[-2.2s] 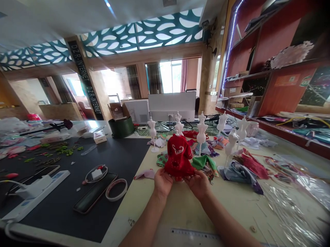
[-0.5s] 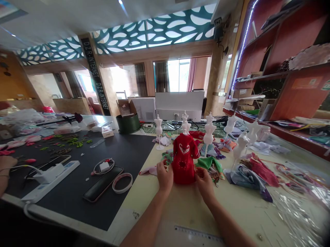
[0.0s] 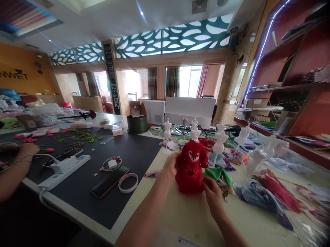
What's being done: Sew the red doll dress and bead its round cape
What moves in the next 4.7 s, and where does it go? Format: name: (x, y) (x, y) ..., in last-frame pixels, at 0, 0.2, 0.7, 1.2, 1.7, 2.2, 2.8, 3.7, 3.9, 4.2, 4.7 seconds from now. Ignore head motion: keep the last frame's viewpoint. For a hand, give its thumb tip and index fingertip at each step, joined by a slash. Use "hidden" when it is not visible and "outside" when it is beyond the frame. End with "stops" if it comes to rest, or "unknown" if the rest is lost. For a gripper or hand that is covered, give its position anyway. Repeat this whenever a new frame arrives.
left hand: (181, 151)/(181, 149) (177, 149)/(177, 148) (177, 151)/(176, 149) (178, 154)/(176, 151) (174, 152)/(170, 150) (188, 173)/(185, 172) (186, 175)/(186, 176) (186, 175)/(186, 176) (184, 169)/(183, 169) (183, 146)/(184, 143) (188, 143)/(191, 142)
right hand: (201, 181)/(203, 178) (201, 181)/(202, 178) (212, 165)/(208, 164) (209, 164)/(208, 166) (212, 167)/(207, 167) (201, 182)/(201, 183) (200, 184)/(200, 188) (199, 184)/(197, 186) (206, 178)/(204, 181) (211, 156)/(208, 154) (203, 145)/(201, 145)

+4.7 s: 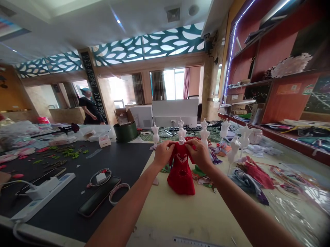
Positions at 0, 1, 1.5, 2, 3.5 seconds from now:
red doll dress: (181, 168) (180, 168) (181, 169) (184, 174) (193, 183)
left hand: (173, 144)/(176, 143) (173, 144)/(175, 145) (180, 148)/(180, 142) (186, 153)/(185, 146) (185, 167)/(182, 157)
right hand: (187, 144)/(185, 145) (188, 146)/(187, 149) (183, 147)/(181, 144) (188, 152)/(186, 148) (209, 168)/(207, 164)

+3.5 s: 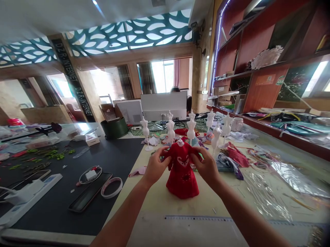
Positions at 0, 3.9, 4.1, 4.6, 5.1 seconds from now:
right hand: (193, 154)/(191, 150) outside outside outside outside

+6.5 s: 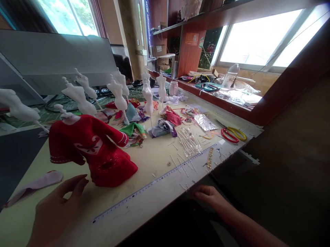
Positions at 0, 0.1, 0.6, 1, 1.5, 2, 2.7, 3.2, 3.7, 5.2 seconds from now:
small purple beaded strip: hidden (196, 186) (199, 186) (187, 185) (139, 231) (131, 224) (95, 230) (89, 208) (79, 197) (87, 226)
left hand: (85, 182)/(84, 179) (85, 182)/(84, 179) (84, 183)/(83, 180) (87, 192)/(87, 188) (133, 228)/(142, 222) (112, 229)/(115, 222) (90, 235)/(112, 213) (81, 213)/(96, 190) (70, 194)/(84, 204) (84, 218)/(88, 220)
right hand: (194, 192)/(192, 195) (195, 191)/(194, 199) (204, 190)/(203, 200) (195, 189)/(196, 202) (141, 237)/outside (136, 224)/(138, 239) (100, 232)/(102, 237) (91, 209)/(97, 213) (86, 201)/(82, 202) (95, 226)/(80, 234)

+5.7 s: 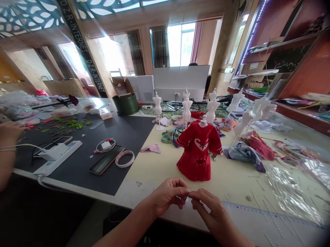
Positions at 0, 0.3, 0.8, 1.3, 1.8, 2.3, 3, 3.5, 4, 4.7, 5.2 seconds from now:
round red cape with pale backing: (152, 148) (152, 148) (152, 148) (155, 149) (162, 151) (182, 169) (183, 198) (182, 197) (183, 198) (184, 194) (184, 194)
small purple beaded strip: (188, 193) (189, 193) (194, 198) (205, 199) (204, 198) (212, 199) (204, 201) (196, 206) (193, 212) (189, 212) (187, 217)
left hand: (190, 190)/(186, 191) (192, 188)/(188, 190) (181, 173)/(180, 172) (153, 143)/(151, 142) (161, 149)/(157, 151) (179, 171)/(178, 172) (166, 200)/(169, 191) (174, 230)/(180, 222) outside/(188, 236) (190, 212)/(193, 219) (186, 215)/(188, 218)
right hand: (194, 201)/(186, 197) (195, 201)/(188, 197) (198, 201)/(194, 201) (209, 202)/(205, 203) (208, 200)/(204, 203) (216, 201)/(212, 203) (208, 205)/(205, 208) (198, 206)/(194, 208) (197, 211)/(194, 215) (194, 216)/(188, 218) (193, 219)/(186, 218)

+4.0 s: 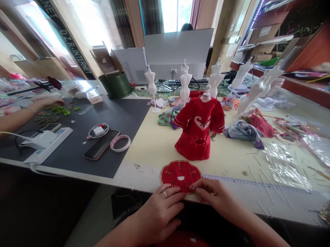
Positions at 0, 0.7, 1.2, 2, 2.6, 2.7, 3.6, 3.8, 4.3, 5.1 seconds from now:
small purple beaded strip: (191, 189) (187, 190) (186, 194) (180, 185) (176, 182) stops
left hand: (179, 220)/(187, 209) (189, 190)/(191, 195) (185, 193)/(186, 195) (173, 179)/(175, 182) (173, 173)/(174, 177) stops
right hand: (195, 188)/(193, 191) (193, 193)/(187, 195) (192, 196)/(185, 194) (187, 193)/(183, 196) (181, 190)/(179, 195) (181, 190)/(178, 194) (182, 191)/(181, 198) stops

